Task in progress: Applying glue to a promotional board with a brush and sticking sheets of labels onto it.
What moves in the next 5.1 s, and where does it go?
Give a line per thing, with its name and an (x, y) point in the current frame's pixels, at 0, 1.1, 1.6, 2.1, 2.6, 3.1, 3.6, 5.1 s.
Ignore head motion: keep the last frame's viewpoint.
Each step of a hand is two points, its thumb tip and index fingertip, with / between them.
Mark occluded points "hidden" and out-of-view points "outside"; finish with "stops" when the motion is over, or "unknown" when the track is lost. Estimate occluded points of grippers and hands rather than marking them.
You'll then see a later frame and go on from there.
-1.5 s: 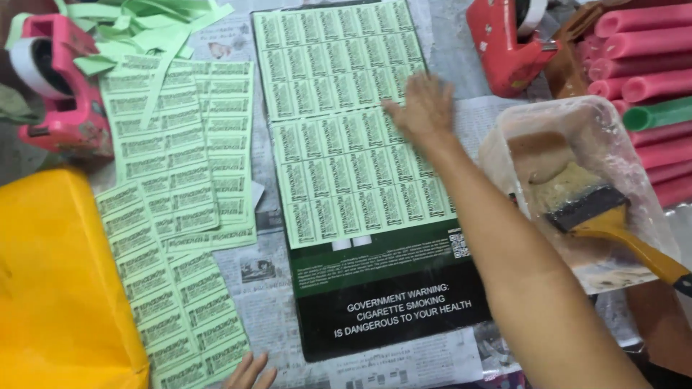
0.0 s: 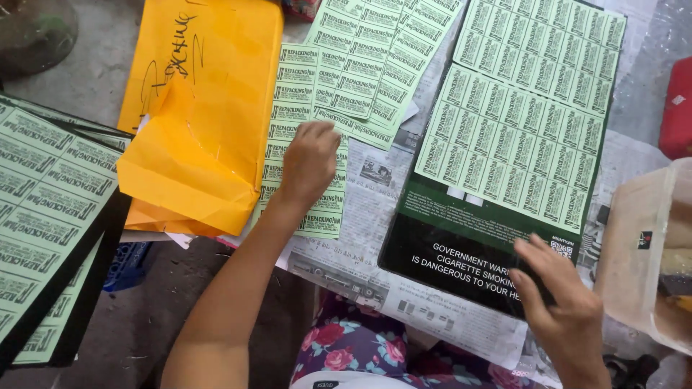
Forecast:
two-column green label sheet: (362, 52) (366, 28) (405, 100) (498, 263) (475, 282) (499, 247) stops
left hand: (339, 144)/(339, 139) (337, 46)/(326, 60) (452, 203)/(438, 195) (388, 235)/(365, 169) (399, 264)/(397, 243) (420, 221)/(416, 189) (440, 202)/(428, 173) (432, 249)/(431, 209)
right hand: (509, 275)/(516, 243) (513, 314)/(518, 284) (427, 211)/(480, 163) (586, 272)/(575, 234) (562, 324)/(571, 302) (561, 281)/(603, 258) (536, 276)/(571, 253) (532, 249)/(563, 232)

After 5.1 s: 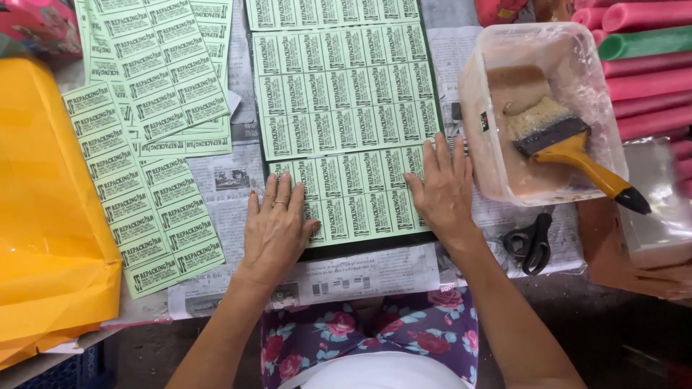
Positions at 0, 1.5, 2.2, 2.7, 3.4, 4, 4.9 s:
promo board covered with green labels: (346, 92) (346, 92) (346, 92) (353, 116) (346, 108) (342, 82) outside
two-column green label sheet: (351, 194) (351, 194) (351, 194) (351, 194) (368, 194) (374, 189) (197, 297)
left hand: (319, 222)/(300, 185) (290, 243)/(295, 187) (286, 245)/(279, 203) (263, 274)/(249, 235) (250, 285)/(321, 258) (253, 140)/(265, 141) outside
right hand: (403, 176)/(424, 146) (329, 235)/(340, 185) (455, 243)/(452, 215) (477, 232)/(468, 202) (479, 195)/(492, 152) (475, 219)/(486, 188) (374, 289)/(380, 220)

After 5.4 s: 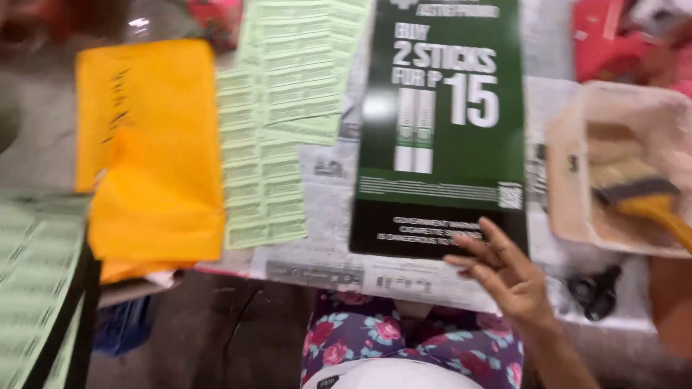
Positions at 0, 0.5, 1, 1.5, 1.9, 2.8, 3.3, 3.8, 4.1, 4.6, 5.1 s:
yellow-handled glue brush: (643, 201) (649, 197) outside (641, 186) outside (469, 53) (474, 29) (429, 61) (418, 2) outside (448, 65)
right hand: (481, 273)/(490, 221) (680, 238)/outside outside (691, 213)/(671, 204) outside (501, 79)/(502, 66) (495, 60)/(497, 48) (457, 90)/(445, 69) (433, 26)/(433, 19) (423, 20)/(419, 28) (478, 85)/(469, 71)

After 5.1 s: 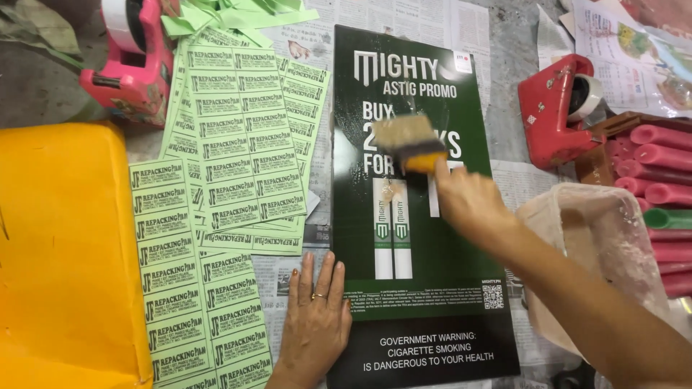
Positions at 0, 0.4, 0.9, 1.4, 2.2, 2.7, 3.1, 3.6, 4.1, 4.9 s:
yellow-handled glue brush: (419, 155) (393, 70) (463, 110) (481, 167) (393, 209) (396, 298) (467, 213) (476, 303) (488, 254) (442, 347)
left hand: (351, 303)/(344, 263) (348, 305)/(342, 264) (345, 305)/(339, 263) (349, 304)/(343, 278) (352, 388)/(338, 355) outside/(339, 367) outside/(340, 373) outside/(341, 376) outside/(340, 377) outside
right hand: (454, 183)/(442, 164) (411, 101)/(400, 103) (490, 137)/(482, 127) (513, 207)/(503, 200) (434, 243)/(413, 217) (451, 319)/(423, 291) (493, 250)/(482, 223) (506, 340)/(490, 307) (521, 305)/(510, 266) (486, 383)/(461, 353)

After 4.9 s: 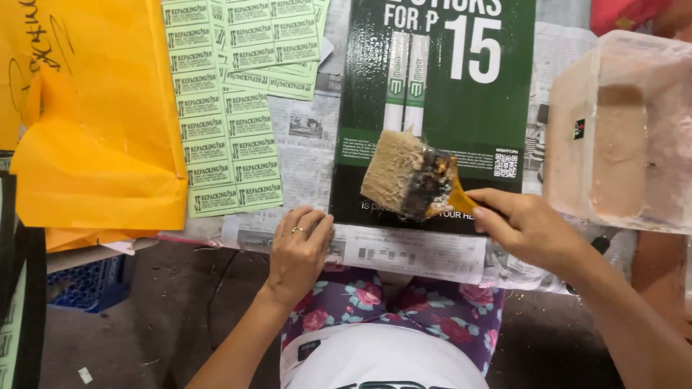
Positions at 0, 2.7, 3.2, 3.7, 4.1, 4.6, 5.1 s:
yellow-handled glue brush: (438, 189) (630, 162) (623, 169) stops
two-column green label sheet: (270, 22) (270, 22) outside (167, 16) (96, 79) (115, 75) (115, 75)
left hand: (331, 225)/(331, 216) (255, 64)/(254, 46) (234, 33)/(242, 34) (106, 61)/(85, 64) outside (265, 53)/(256, 32) (303, 57)/(278, 43)

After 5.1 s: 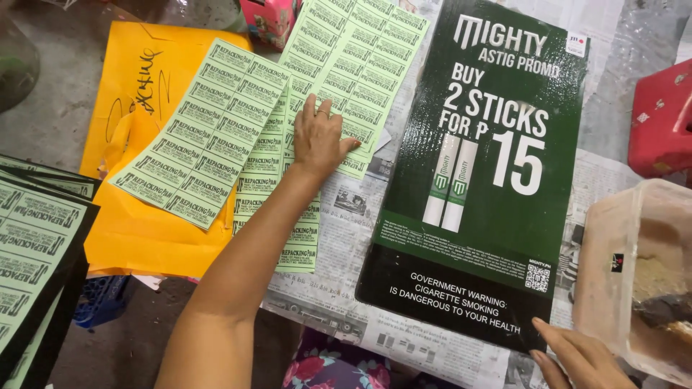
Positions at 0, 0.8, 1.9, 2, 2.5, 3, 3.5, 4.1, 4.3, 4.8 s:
three-column green label sheet: (348, 65) (352, 70) (344, 58) (344, 58) (340, 62) (344, 57) (337, 49) stops
left hand: (361, 141)/(341, 125) (337, 143)/(346, 138) (345, 118)/(347, 117) (341, 117)/(342, 118) (329, 187)/(333, 177) (342, 168)/(344, 154) (335, 122)/(349, 132) (342, 110)/(335, 125) (341, 106)/(335, 123) (340, 110)/(338, 131)
right hand: (539, 352)/(539, 319) (545, 369)/(543, 335) (397, 207)/(389, 187) (386, 166)/(377, 156) (360, 142)/(359, 141) (374, 138)/(357, 112) (373, 123)/(359, 93) (381, 117)/(381, 91) (375, 125)/(363, 107) (373, 110)/(359, 88)

